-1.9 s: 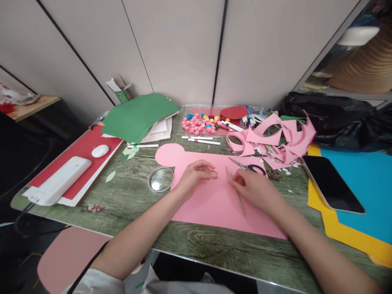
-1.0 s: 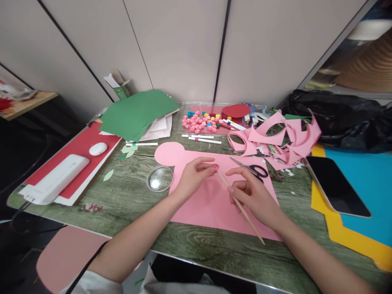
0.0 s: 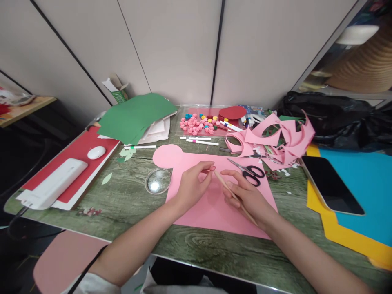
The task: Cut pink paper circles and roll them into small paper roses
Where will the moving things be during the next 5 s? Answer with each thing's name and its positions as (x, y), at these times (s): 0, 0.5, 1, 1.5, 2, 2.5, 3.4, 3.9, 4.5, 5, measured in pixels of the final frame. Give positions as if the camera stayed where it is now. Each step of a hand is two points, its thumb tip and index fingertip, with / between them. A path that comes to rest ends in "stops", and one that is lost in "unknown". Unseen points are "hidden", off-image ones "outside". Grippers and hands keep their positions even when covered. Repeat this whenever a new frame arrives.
wooden stick: (236, 198) (230, 190) (227, 189) (232, 202) (226, 188) (236, 199) (233, 182) (237, 186) (237, 185) (238, 182)
small pink paper rose: (213, 167) (210, 167) (211, 167) (212, 169) (212, 169) (209, 167) (221, 182) (220, 185) (222, 190) (220, 181)
left hand: (211, 174)/(216, 165) (212, 174)/(213, 160) (212, 170)/(212, 162) (213, 172)/(213, 164) (215, 174)/(214, 165) (210, 167)/(204, 159) (223, 184)/(219, 173) (222, 182)/(219, 171) (224, 185)/(217, 163) (222, 183)/(217, 171)
right hand: (227, 181)/(222, 174) (225, 184)/(222, 173) (223, 184)/(219, 182) (223, 181)/(216, 185) (225, 187)/(225, 186) (225, 185)/(225, 187) (222, 183)/(217, 182) (222, 180)/(218, 177) (223, 185)/(218, 175) (223, 182)/(222, 171)

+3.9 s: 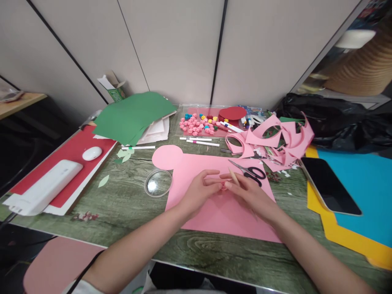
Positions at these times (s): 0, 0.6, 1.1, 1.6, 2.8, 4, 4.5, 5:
wooden stick: (241, 189) (241, 188) (243, 185) (241, 182) (307, 171) (305, 185) stops
small pink paper rose: (223, 187) (225, 193) (223, 183) (222, 185) hidden hidden (204, 107) hidden
left hand: (226, 185)/(221, 173) (228, 188)/(219, 165) (225, 186)/(219, 173) (226, 187)/(219, 175) (168, 150)/(167, 145) (207, 113)/(206, 108) (204, 109)/(206, 108) (166, 160)/(164, 151)
right hand: (225, 183)/(220, 179) (226, 188)/(221, 177) (227, 184)/(225, 173) (226, 185)/(226, 170) (303, 171)/(299, 166) (255, 178)/(256, 176) (254, 178)/(253, 177) (250, 177)/(255, 176)

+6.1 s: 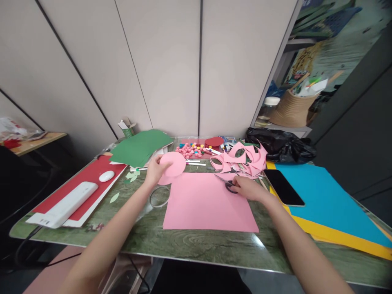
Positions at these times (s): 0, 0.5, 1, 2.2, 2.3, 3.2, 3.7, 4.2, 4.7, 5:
black-handled scissors: (228, 185) (229, 185) (235, 195) (233, 199) (233, 199) (231, 199) (227, 198) stops
pink paper circle: (173, 164) (202, 185) (201, 189) (200, 189) (200, 189) (199, 187) (200, 189) (200, 187) (199, 186) (200, 189)
left hand: (172, 161)/(168, 157) (201, 180)/(200, 173) (198, 184)/(202, 176) (197, 183)/(202, 173) (197, 183)/(202, 173) (196, 181)/(199, 171) (198, 181)/(200, 171) (197, 181)/(199, 170) (196, 180)/(197, 170) (198, 182)/(200, 172)
right hand: (231, 187)/(236, 188) (230, 187)/(228, 191) (232, 195)/(234, 199) (229, 196)/(233, 203) (228, 196)/(233, 203) (228, 198)/(232, 204) (224, 195)/(228, 203) (224, 198)/(227, 204) stops

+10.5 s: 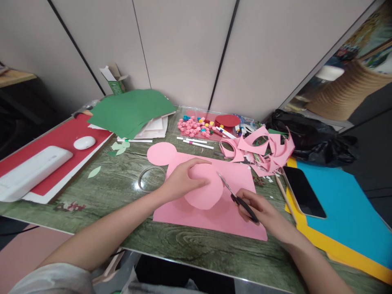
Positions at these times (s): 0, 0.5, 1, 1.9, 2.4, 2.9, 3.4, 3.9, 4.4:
right hand: (239, 203)/(240, 211) (238, 202)/(240, 209) (239, 204)/(240, 211) (238, 204)/(240, 211) (237, 204)/(240, 209) (238, 203)/(241, 210) (238, 203)/(240, 210) (236, 199)/(240, 207) (234, 196)/(238, 205)

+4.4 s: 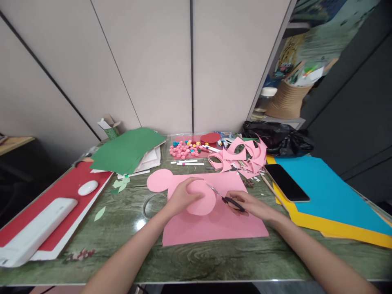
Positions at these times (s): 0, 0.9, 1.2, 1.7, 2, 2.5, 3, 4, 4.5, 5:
pink paper circle: (200, 198) (196, 197) (195, 197) (198, 187) (199, 189) (198, 189) (196, 190) (199, 186) stops
left hand: (202, 195)/(202, 180) (199, 195)/(202, 181) (198, 196)/(202, 180) (199, 187)/(197, 172) (199, 190)/(198, 174) (198, 189)/(198, 173) (195, 191)/(198, 174) (201, 188)/(197, 176) (198, 186)/(196, 176) (198, 185)/(196, 177)
right hand: (228, 201)/(233, 208) (224, 203)/(232, 213) (225, 204)/(233, 214) (226, 201)/(229, 209) (226, 200)/(228, 210) (225, 201)/(229, 211) (224, 202)/(230, 213) (223, 200)/(225, 209) stops

